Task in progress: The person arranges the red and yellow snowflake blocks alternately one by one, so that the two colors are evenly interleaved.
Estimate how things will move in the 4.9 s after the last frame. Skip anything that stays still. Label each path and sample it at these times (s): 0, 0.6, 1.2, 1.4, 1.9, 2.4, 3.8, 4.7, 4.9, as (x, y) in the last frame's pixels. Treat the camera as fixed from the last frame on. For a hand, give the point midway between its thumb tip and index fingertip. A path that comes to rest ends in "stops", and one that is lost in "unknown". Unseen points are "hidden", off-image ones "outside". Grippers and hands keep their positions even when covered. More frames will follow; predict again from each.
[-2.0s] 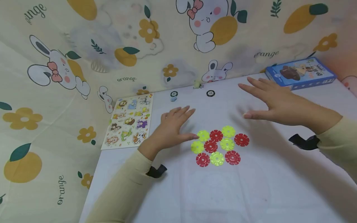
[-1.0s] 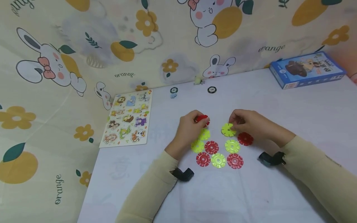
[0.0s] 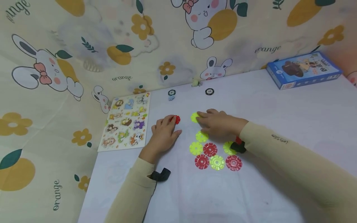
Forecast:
yellow snowflake block: (196, 118) (188, 119) stops
red snowflake block: (239, 140) (239, 140) (239, 140) (239, 140) (239, 140) (243, 140) (203, 116) (198, 117) (198, 116)
right hand: (201, 126) (192, 129) unknown

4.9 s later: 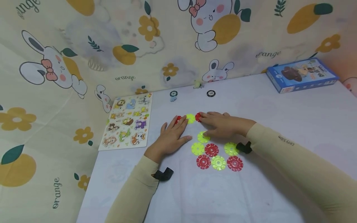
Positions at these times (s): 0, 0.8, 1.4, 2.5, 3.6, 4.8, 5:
yellow snowflake block: (231, 149) (231, 148) (219, 116) (213, 115) stops
red snowflake block: (211, 150) (211, 150) (211, 150) (211, 150) (211, 149) (230, 115) (229, 113)
right hand: (204, 127) (234, 147) (224, 114) (216, 126) (214, 150) (237, 112) (234, 117)

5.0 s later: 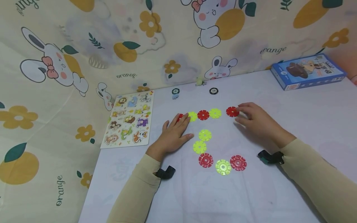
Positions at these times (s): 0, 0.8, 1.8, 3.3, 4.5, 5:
yellow snowflake block: (205, 135) (205, 135) (216, 129) (239, 111) stops
red snowflake block: (238, 163) (238, 163) (238, 163) (238, 163) (238, 162) (238, 143)
right hand: (237, 115) (228, 123) (222, 126) (242, 121) (240, 157) (242, 142)

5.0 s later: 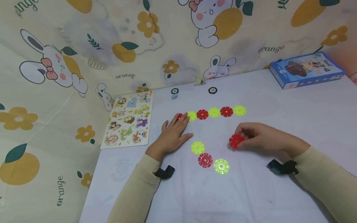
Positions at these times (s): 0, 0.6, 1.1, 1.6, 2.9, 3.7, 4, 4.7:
red snowflake block: (237, 142) (259, 107) (254, 109) stops
yellow snowflake block: (198, 147) (198, 147) (198, 147) (198, 147) (198, 147) (198, 148) (201, 147) (268, 110)
right hand: (240, 141) (265, 105) (255, 114) (252, 116) (249, 119) (202, 149) (203, 147) (271, 106)

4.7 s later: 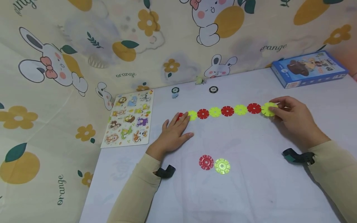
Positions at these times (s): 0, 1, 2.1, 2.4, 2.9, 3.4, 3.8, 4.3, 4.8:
red snowflake block: (206, 162) (206, 162) (207, 164) (215, 154) (271, 112) (286, 103) (283, 104) stops
right hand: (272, 105) (266, 114) (210, 164) (219, 151) (277, 105) (291, 103) (283, 108) (281, 109) (260, 112)

